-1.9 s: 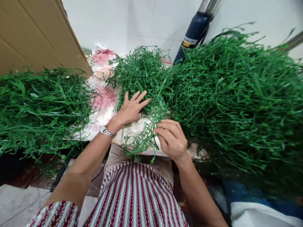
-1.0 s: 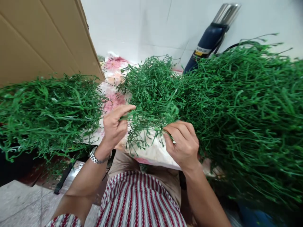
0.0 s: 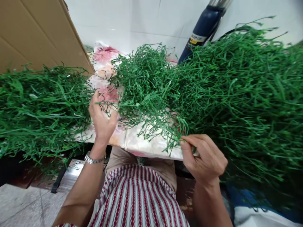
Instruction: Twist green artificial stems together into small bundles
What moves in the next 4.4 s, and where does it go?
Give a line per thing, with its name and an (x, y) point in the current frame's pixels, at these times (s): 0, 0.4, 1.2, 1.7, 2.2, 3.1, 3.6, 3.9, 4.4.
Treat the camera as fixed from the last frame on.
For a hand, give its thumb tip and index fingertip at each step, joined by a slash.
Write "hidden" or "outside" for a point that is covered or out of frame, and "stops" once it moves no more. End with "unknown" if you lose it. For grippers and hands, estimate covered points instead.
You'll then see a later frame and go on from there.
tangled bunch of green artificial stems: (166, 132) (166, 133) (173, 163) (156, 155) (143, 161) (144, 150) (146, 151) (147, 156) (151, 147)
left hand: (116, 111)/(103, 92) (138, 127)/(143, 108) (141, 122)/(147, 116) (151, 165)/(154, 154) (138, 151)/(142, 147) (141, 153)/(141, 145) (140, 148)/(150, 148) (138, 149)/(144, 148) (146, 156)/(148, 150)
right hand: (182, 139)/(180, 138) (174, 143)/(172, 142) (185, 166)/(182, 165) (152, 172)/(144, 166) (152, 158)/(152, 154) (153, 151)/(152, 151) (151, 149)/(150, 149) (150, 152)/(151, 140) (158, 151)/(157, 150)

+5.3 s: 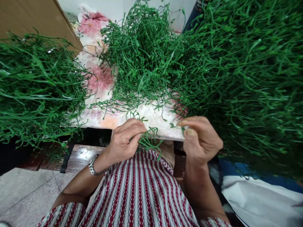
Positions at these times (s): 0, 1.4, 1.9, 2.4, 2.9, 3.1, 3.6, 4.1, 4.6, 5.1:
tangled bunch of green artificial stems: (148, 139) (152, 146) (150, 163) (150, 163) (146, 152) (153, 139) (150, 141) (151, 146) (145, 149) (146, 144)
small bundle of green artificial stems: hidden hidden hidden hidden hidden (177, 132) (162, 138) (156, 147) (168, 139) (154, 138)
left hand: (140, 132)/(149, 132) (148, 145)/(145, 153) (154, 155)/(154, 160) (146, 156)/(142, 167) (146, 141)/(149, 146) (158, 134)/(159, 137) (152, 135)/(153, 132) (149, 145)/(141, 151) (151, 142)/(141, 146) (155, 133)/(147, 136)
right hand: (179, 129)/(176, 124) (154, 146)/(157, 148) (155, 159)/(154, 162) (155, 163)/(160, 169) (183, 152)/(178, 154) (166, 134)/(162, 125) (151, 140)/(154, 140) (151, 149)/(156, 150) (161, 141)/(161, 145) (149, 140)/(151, 145)

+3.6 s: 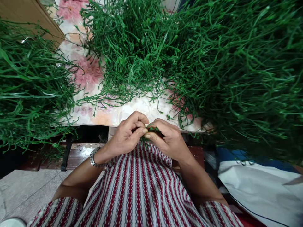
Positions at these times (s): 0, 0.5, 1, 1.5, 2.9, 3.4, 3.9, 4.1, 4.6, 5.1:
tangled bunch of green artificial stems: (144, 135) (146, 141) (139, 144) (141, 138) (138, 126) (138, 133) (141, 138) (138, 144) (141, 170) (139, 162)
small bundle of green artificial stems: (157, 132) (152, 141) (164, 132) (150, 132) (151, 124) (151, 125) (150, 137) (147, 158) (153, 170) (156, 163)
left hand: (147, 129)/(148, 125) (145, 140)/(136, 146) (145, 136)/(135, 141) (149, 126)/(141, 130) (148, 113)/(148, 110) (142, 127)/(141, 127) (141, 139)/(132, 146) (131, 152)/(125, 158) (128, 162)/(123, 171) (135, 156)/(130, 166)
right hand: (146, 134)/(149, 134) (147, 143)/(152, 144) (156, 135)/(157, 139) (143, 134)/(146, 139) (144, 122)/(144, 123) (143, 127)/(144, 126) (143, 142)/(148, 143) (148, 155)/(153, 159) (158, 167)/(162, 174) (157, 155)/(159, 164)

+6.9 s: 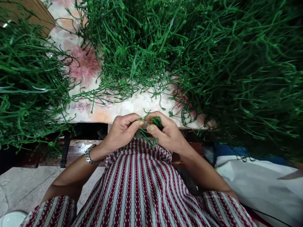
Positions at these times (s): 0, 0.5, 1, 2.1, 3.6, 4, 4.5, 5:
tangled bunch of green artificial stems: (143, 132) (139, 131) (143, 132) (141, 145) (133, 129) (138, 130) stops
small bundle of green artificial stems: (157, 123) (155, 127) (153, 132) (156, 140) (155, 130) (150, 131) (153, 128) (152, 133)
left hand: (144, 122)/(144, 127) (147, 124)/(144, 119) (146, 129)/(143, 128) (139, 139)/(132, 144) (138, 116)/(139, 120) (145, 128)/(146, 128) (139, 128)/(140, 128) (139, 129)/(138, 131)
right hand: (147, 127)/(146, 123) (144, 128)/(146, 129) (146, 131)/(143, 129) (150, 143)/(150, 144) (144, 133)/(142, 126) (139, 132)/(142, 130) (141, 127)/(140, 127) (142, 130)/(138, 130)

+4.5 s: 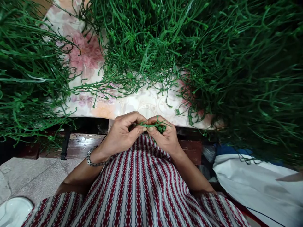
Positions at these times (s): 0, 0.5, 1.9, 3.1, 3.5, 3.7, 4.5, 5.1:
tangled bunch of green artificial stems: (141, 127) (141, 128) (144, 151) (148, 129) (153, 132) (169, 122) (164, 113) (157, 119)
small bundle of green artificial stems: (160, 128) (159, 132) (160, 145) hidden hidden hidden hidden hidden
left hand: (146, 126)/(146, 126) (145, 128)/(144, 130) (143, 152)/(134, 150) (160, 120)/(156, 116) (165, 120)/(160, 111) (178, 100)/(176, 87) (178, 95)/(178, 85) (151, 111)/(153, 113)
right hand: (147, 126)/(146, 125) (148, 129)/(144, 129) (152, 154)/(156, 153) unknown

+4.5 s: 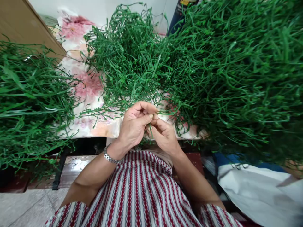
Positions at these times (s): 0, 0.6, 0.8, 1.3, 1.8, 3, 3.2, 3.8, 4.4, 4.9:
tangled bunch of green artificial stems: (150, 128) (145, 133) (143, 134) (139, 140) (138, 140) (136, 149) (135, 150) (135, 150) (136, 152) (134, 154)
left hand: (157, 115)/(155, 108) (141, 127)/(143, 128) (141, 125)/(143, 126) (143, 130)/(142, 130) (142, 130)/(143, 130) (141, 138)/(139, 140) (141, 139)/(136, 141) (140, 138)/(138, 140) (142, 140)/(140, 140) (140, 136)/(136, 138)
right hand: (149, 125)/(149, 129) (151, 121)/(151, 117) (142, 130)/(143, 117) (144, 128)/(143, 123) (145, 129)/(143, 129) (138, 143)/(137, 141) (139, 145)/(141, 151) (141, 146)/(140, 153) (137, 147)/(138, 153) (136, 150)/(140, 154)

